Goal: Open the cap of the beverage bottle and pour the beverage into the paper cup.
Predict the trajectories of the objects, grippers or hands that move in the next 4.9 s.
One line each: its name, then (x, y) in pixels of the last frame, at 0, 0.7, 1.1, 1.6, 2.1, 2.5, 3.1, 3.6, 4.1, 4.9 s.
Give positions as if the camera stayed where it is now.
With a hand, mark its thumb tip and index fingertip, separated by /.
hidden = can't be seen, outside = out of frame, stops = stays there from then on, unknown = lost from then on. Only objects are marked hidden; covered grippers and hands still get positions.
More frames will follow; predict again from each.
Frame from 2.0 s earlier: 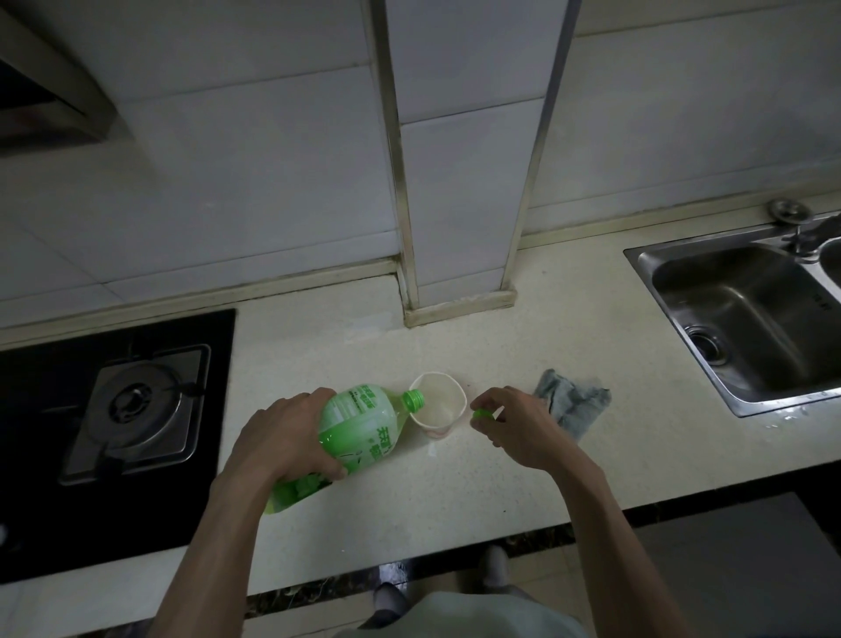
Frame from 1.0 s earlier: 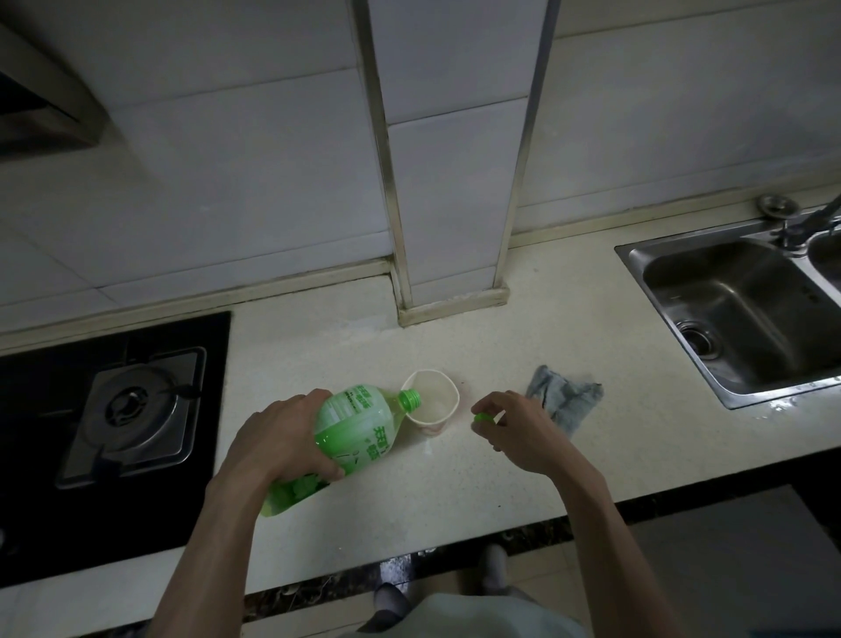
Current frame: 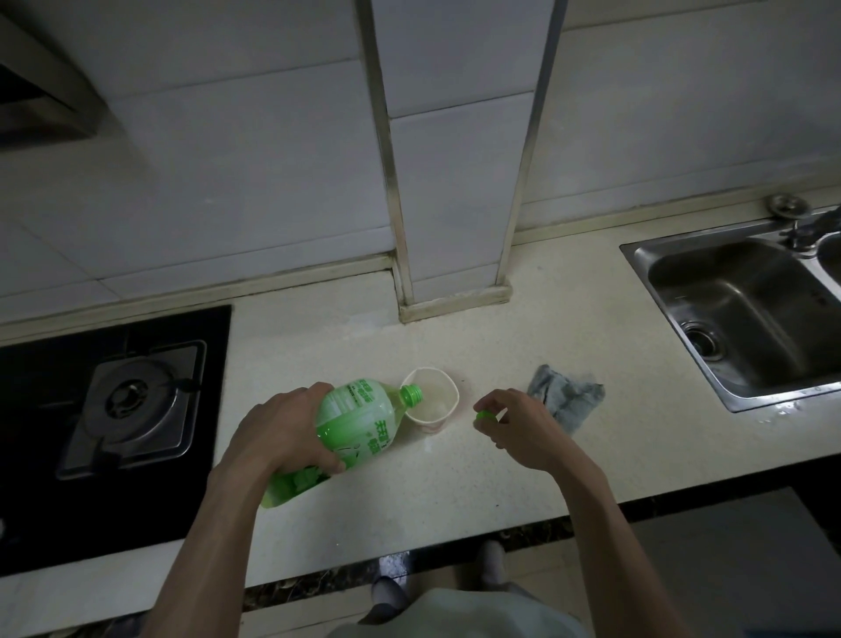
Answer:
green beverage bottle: (346, 430) (342, 425) (347, 415) (341, 430) (321, 466) (285, 461) (250, 479) (210, 449) (192, 476) (208, 449)
green bottle cap: (485, 417) (477, 410) (459, 375) (415, 368) (361, 371) (346, 361) (299, 397) (258, 382) (172, 386) (260, 373)
left hand: (344, 468)/(338, 392) (338, 462)/(332, 386) (351, 458)/(346, 376) (347, 479)/(338, 388) (306, 522)/(319, 432) (291, 510)/(282, 418) (253, 532)/(243, 432) (232, 508)/(191, 418) (194, 535)/(189, 430) (220, 505)/(193, 414)
right hand: (475, 416)/(474, 406) (468, 409)/(468, 398) (455, 384)/(454, 364) (423, 382)/(407, 350) (355, 384)/(360, 361) (364, 331)/(356, 364) (280, 393)/(326, 421) (235, 357)/(273, 383) (123, 380)/(188, 378) (246, 335)/(283, 379)

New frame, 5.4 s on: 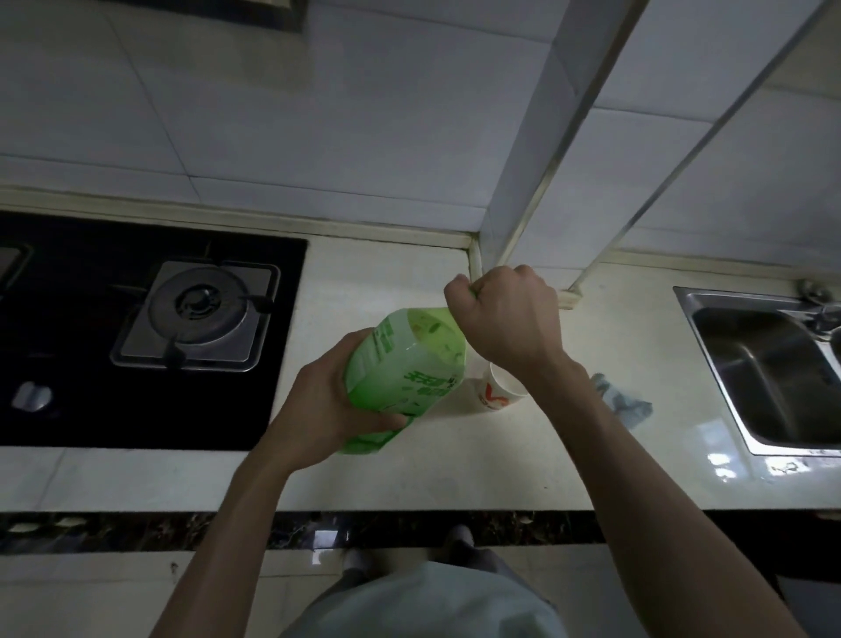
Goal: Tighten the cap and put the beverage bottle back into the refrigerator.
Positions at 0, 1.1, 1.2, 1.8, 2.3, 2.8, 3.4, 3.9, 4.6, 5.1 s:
green beverage bottle: (401, 374) (154, 629) outside hidden hidden hidden hidden hidden hidden hidden
green bottle cap: (469, 300) (22, 484) outside hidden hidden hidden hidden hidden hidden hidden
left hand: (406, 425)/(391, 339) (260, 627)/outside outside unknown
right hand: (462, 275)/(495, 323) (249, 544)/(205, 531) (172, 630)/(115, 627) unknown

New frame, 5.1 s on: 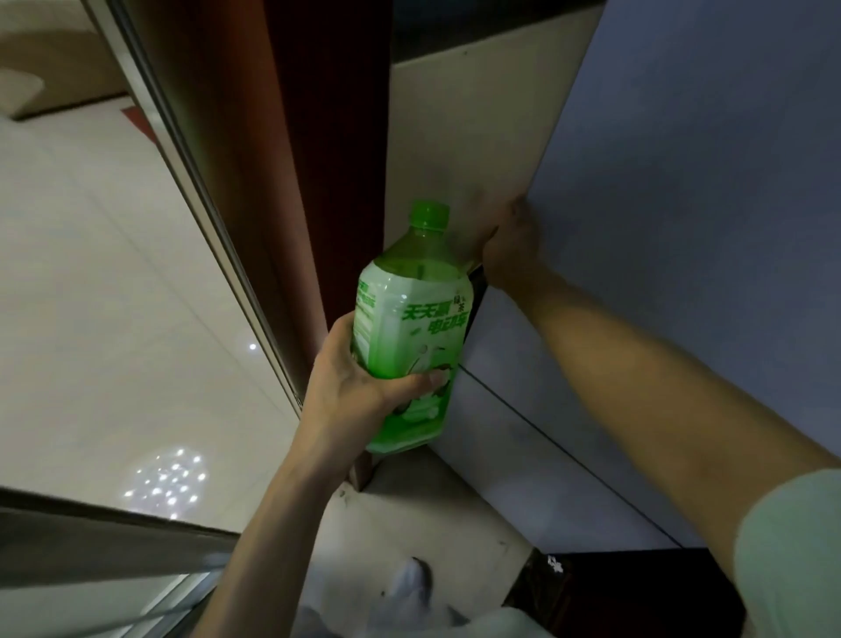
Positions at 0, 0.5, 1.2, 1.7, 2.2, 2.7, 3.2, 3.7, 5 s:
green beverage bottle: (411, 337) (346, 332) (391, 459) (535, 610) outside outside (671, 621) (666, 401) outside
green bottle cap: (430, 214) (332, 196) (420, 361) (725, 630) outside outside outside outside outside
pale upper refrigerator door: (696, 250) (746, 251) outside outside hidden outside stops
left hand: (441, 383)/(389, 318) (308, 405)/(291, 315) (271, 624)/(301, 459) outside outside outside outside (723, 553)/(713, 426) outside
right hand: (500, 218)/(493, 217) (430, 352)/(439, 334) outside/(484, 580) outside outside unknown

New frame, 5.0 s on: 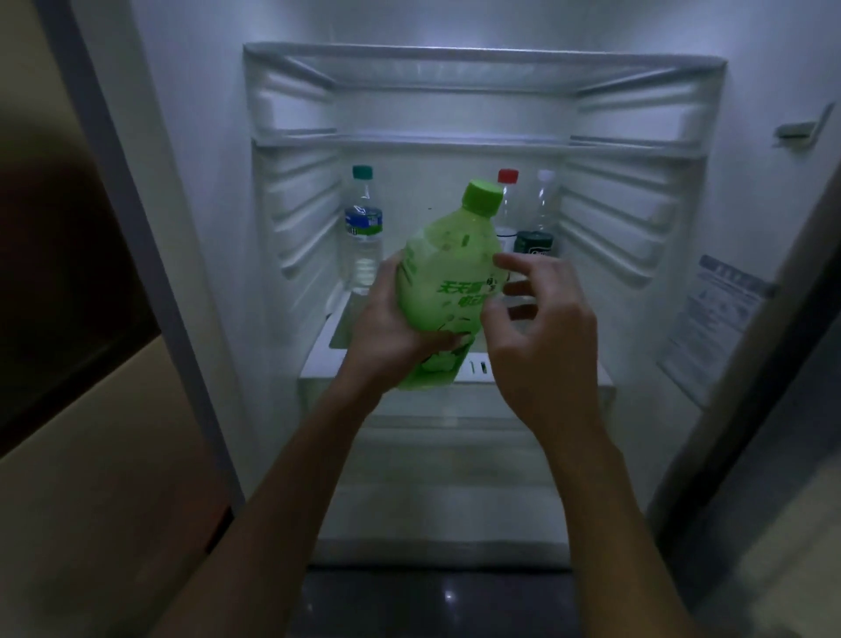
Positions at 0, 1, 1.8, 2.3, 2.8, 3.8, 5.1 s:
green bottle cap: (482, 197) (453, 282) (452, 310) (455, 321) stops
pale upper refrigerator door: (782, 513) (782, 513) (782, 513) (782, 513) (782, 513) (782, 513) outside
left hand: (467, 338)/(423, 264) (426, 306)/(420, 260) (432, 312)/(431, 300) (423, 340)/(423, 340) (475, 534)/(461, 510) unknown
right hand: (493, 295)/(498, 254) (435, 331)/(457, 284) (457, 331)/(455, 322) (492, 355)/(488, 347) (503, 544)/(502, 530) unknown

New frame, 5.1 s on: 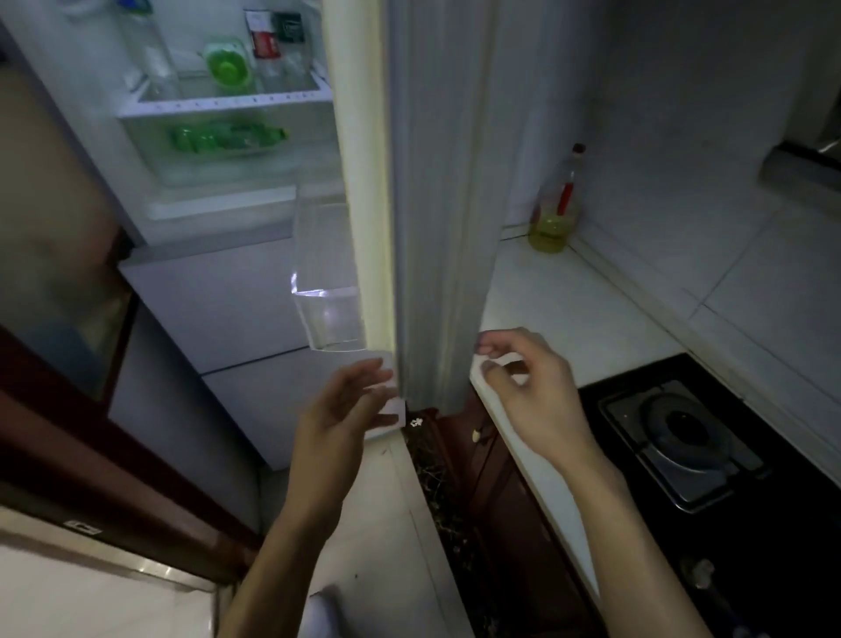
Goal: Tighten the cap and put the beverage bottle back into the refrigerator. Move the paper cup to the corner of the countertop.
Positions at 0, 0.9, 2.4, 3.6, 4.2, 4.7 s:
pale upper refrigerator door: (427, 184) (243, 118) (260, 63) hidden hidden hidden
left hand: (378, 388)/(386, 362) (101, 305)/(87, 273) (123, 190)/(125, 181) (653, 515)/(657, 497) outside outside
right hand: (487, 365)/(473, 343) (164, 286)/(159, 239) (219, 157)/(217, 127) outside/(771, 628) outside outside

